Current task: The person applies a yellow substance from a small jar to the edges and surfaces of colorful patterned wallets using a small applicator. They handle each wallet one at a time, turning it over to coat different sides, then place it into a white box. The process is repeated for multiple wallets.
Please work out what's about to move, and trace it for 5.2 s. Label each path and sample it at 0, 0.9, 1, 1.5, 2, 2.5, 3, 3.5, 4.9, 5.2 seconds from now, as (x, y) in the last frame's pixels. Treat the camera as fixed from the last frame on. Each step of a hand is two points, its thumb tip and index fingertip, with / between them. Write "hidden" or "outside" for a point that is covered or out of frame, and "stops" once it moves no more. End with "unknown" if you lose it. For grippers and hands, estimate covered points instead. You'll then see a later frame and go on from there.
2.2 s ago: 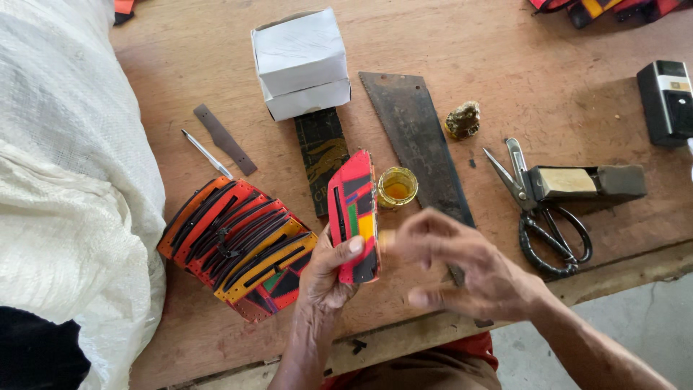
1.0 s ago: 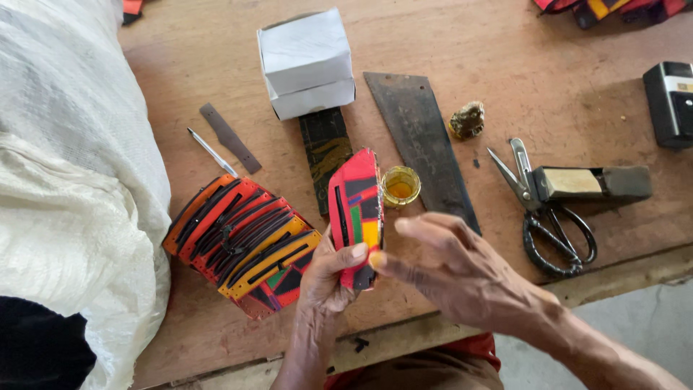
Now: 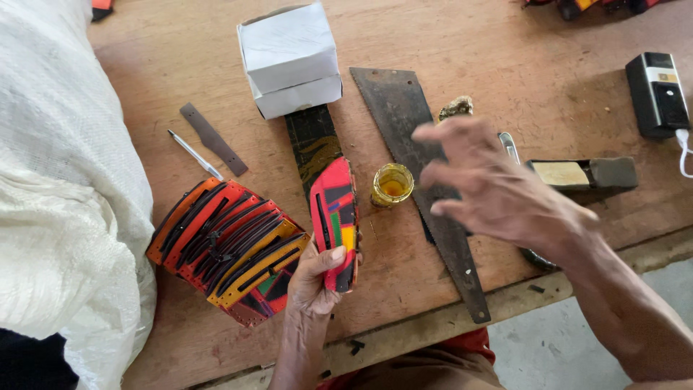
red multicolored patchwork wallet: (335, 224) (342, 223) (342, 218) (337, 212) (336, 213) (338, 220) (353, 248) (352, 262) (351, 255) (349, 243)
left hand: (340, 250)/(346, 224) (346, 249)/(357, 219) (347, 244)/(354, 216) (348, 239)/(348, 207) (347, 240)/(348, 210) (343, 248)/(350, 218) (351, 275)/(356, 229) (355, 284)/(347, 228) (359, 279)/(348, 217) (360, 266)/(345, 207)
right hand: (429, 209)/(427, 180) (398, 294)/(369, 221) (397, 298)/(366, 249) (403, 273)/(379, 247) (407, 269)/(379, 247) (405, 305)/(367, 301) (407, 252)/(380, 227) (427, 222)/(403, 195) (433, 258)/(397, 244) (443, 281)/(396, 271)

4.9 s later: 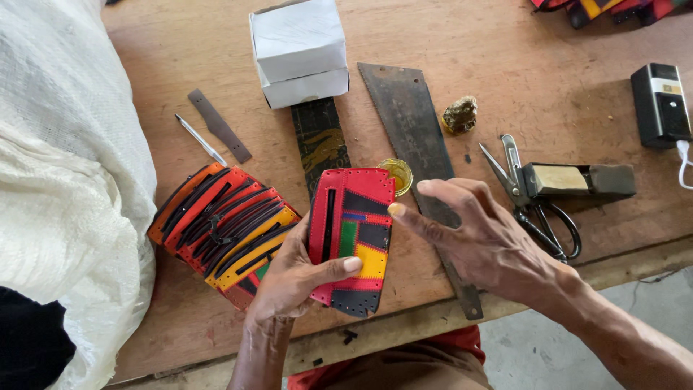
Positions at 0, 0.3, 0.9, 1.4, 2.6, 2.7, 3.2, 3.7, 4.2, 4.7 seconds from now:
red multicolored patchwork wallet: (351, 239) (350, 228) (346, 212) (342, 205) (320, 265) (326, 268) (338, 276) (339, 275) (335, 268) (332, 248)
left hand: (358, 263)/(350, 204) (359, 250)/(347, 193) (360, 234)/(346, 176) (355, 224)/(338, 174) (332, 294)/(321, 264) (340, 300)/(327, 267) (352, 313)/(342, 276) (353, 309)/(341, 273) (353, 299)/(339, 266) (349, 277)/(336, 247)
right hand: (432, 249)/(397, 231) (440, 272)/(395, 256) (428, 258)/(393, 237) (434, 256)/(386, 231) (424, 213)/(416, 183) (434, 208)/(433, 180) (422, 296)/(400, 210) (426, 291)/(405, 211) (406, 293)/(388, 203) (419, 340)/(379, 276)

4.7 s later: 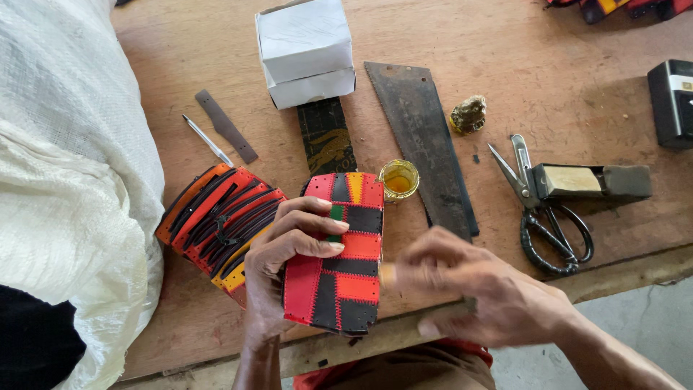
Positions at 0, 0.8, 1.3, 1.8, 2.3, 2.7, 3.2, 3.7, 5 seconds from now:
red multicolored patchwork wallet: (335, 251) (334, 240) (332, 230) (329, 220) (332, 230) (334, 237) (336, 244) (322, 228) (308, 219)
left hand: (352, 280)/(339, 250) (353, 268)/(340, 237) (353, 257)/(335, 231) (348, 247)/(329, 223) (350, 251)/(334, 231) (353, 263)/(337, 236) (351, 273)/(341, 243) (343, 255)/(325, 228) (314, 243)/(301, 212)
right hand: (423, 343)/(382, 278) (409, 283)/(377, 256) (414, 268)/(388, 235) (415, 307)/(385, 294) (416, 222)/(405, 186) (413, 232)/(406, 172) (407, 275)/(382, 179) (402, 315)/(369, 243) (426, 230)/(426, 200)

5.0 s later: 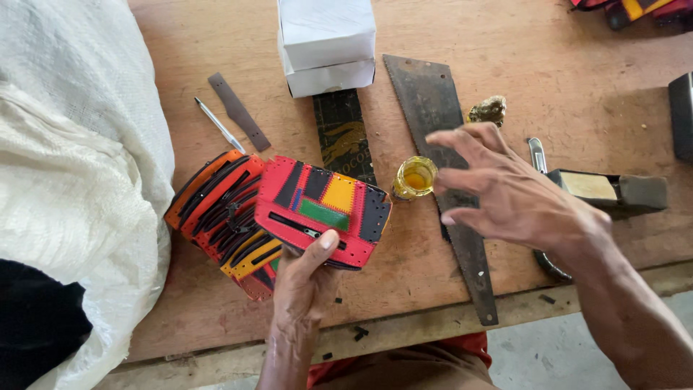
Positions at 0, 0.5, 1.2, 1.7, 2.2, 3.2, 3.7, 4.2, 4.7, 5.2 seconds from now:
red multicolored patchwork wallet: (323, 211) (346, 216) (362, 211) (361, 210) (358, 205) (341, 198) (334, 207) (344, 203) (349, 198) (358, 205)
left hand: (328, 236)/(316, 205) (359, 245)/(346, 206) (371, 235)/(365, 201) (365, 228)/(363, 203) (369, 218)/(360, 195) (353, 216)/(344, 189) (337, 223)/(330, 193) (349, 220)/(341, 194) (358, 212)/(355, 191) (373, 224)/(359, 192)
right hand: (442, 228)/(442, 197) (454, 304)/(435, 220) (437, 277)/(433, 226) (429, 261)/(412, 237) (432, 240)/(419, 220) (440, 235)/(432, 200) (430, 211)/(405, 185) (467, 217)/(472, 155) (416, 271)/(401, 223) (433, 247)/(431, 191)

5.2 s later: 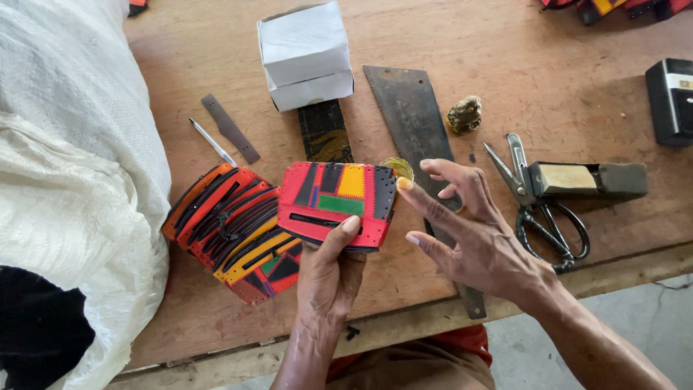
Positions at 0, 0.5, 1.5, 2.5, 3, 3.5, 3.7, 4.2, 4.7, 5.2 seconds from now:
red multicolored patchwork wallet: (337, 205) (327, 206) (317, 202) (307, 198) (283, 269) (282, 270) (283, 271) (279, 260) (276, 257) (272, 250)
left hand: (350, 222)/(338, 193) (351, 231)/(329, 200) (343, 225)/(322, 197) (313, 224)/(311, 202) (271, 225)/(286, 231) (278, 219)/(286, 235) (280, 217)/(288, 235) (273, 213)/(282, 225) (267, 212)/(277, 222) (256, 209)/(272, 219)
right hand: (410, 242)/(401, 188) (423, 246)/(413, 196) (421, 251)/(387, 235) (423, 217)/(410, 183) (404, 239)/(403, 195) (396, 318)/(374, 268) (397, 310)/(375, 246) (391, 318)/(361, 273) (385, 291)/(361, 267) (385, 291)/(358, 267)

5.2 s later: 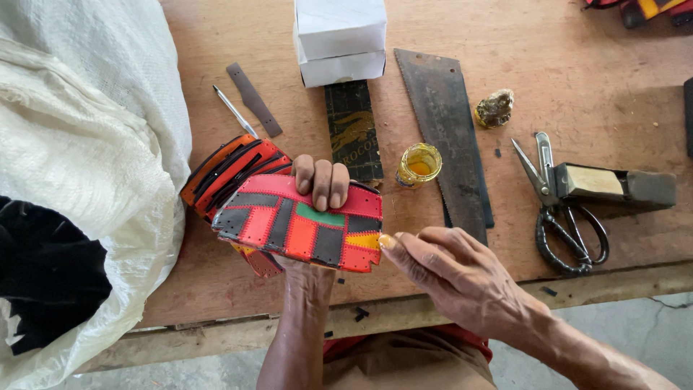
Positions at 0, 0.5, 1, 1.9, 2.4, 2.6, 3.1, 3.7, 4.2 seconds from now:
red multicolored patchwork wallet: (299, 221) (296, 224) (310, 178) (328, 198) (342, 196) (352, 196) (365, 200) (379, 207) (394, 239)
left hand: (287, 178)/(300, 191) (290, 179)/(300, 192) (290, 184)/(296, 173) (333, 199)/(318, 189) (334, 206)/(328, 180) (345, 208)/(344, 182) (359, 210)/(359, 180) (377, 206)/(364, 187) (389, 231)/(385, 190)
right hand: (407, 273)/(384, 245) (410, 254)/(402, 208) (425, 267)/(422, 199) (448, 226)/(447, 165) (440, 197)/(426, 161) (432, 189)/(441, 156) (412, 275)/(418, 166) (425, 237)/(435, 152) (444, 270)/(439, 193)

